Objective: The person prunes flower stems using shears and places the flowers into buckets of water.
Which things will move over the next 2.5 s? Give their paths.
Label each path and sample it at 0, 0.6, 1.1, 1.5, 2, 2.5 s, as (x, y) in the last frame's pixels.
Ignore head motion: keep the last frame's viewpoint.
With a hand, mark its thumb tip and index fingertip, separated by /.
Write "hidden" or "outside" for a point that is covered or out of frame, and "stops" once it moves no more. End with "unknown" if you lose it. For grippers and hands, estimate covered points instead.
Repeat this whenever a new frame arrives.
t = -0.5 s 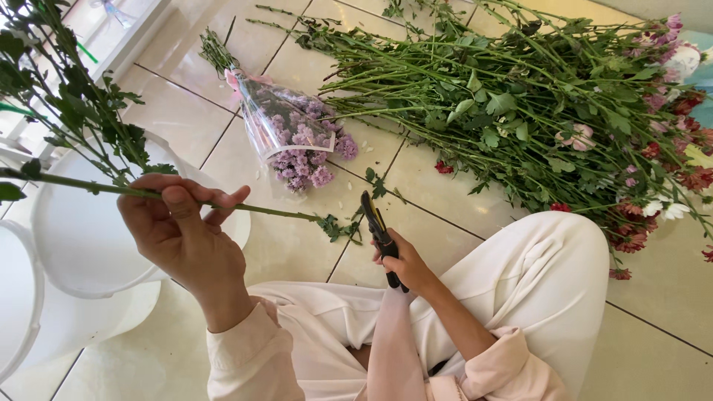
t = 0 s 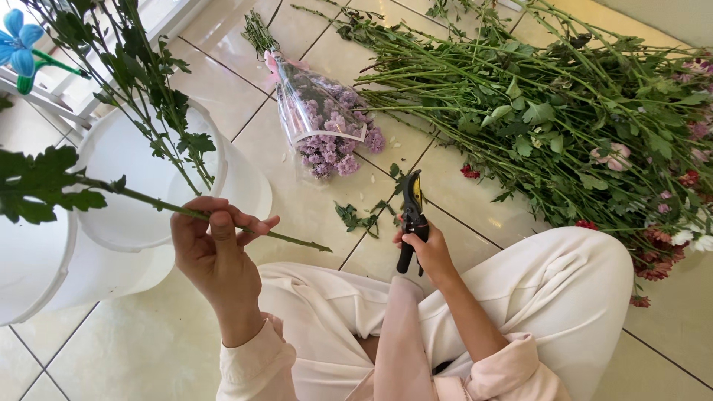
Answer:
long leafy flower stem: (134, 195) outside outside (154, 50) (179, 46) (174, 48)
left hand: (212, 219)/(221, 209) (64, 247)/(74, 243) (48, 129)/(41, 105) (211, 165)/(217, 161) (207, 186)/(217, 183) (209, 180)/(215, 178)
right hand: (403, 238)/(403, 230) (405, 237)/(410, 240) (409, 238)/(410, 246) (420, 234)/(422, 245) (421, 234)/(420, 242) (417, 236)/(420, 236)

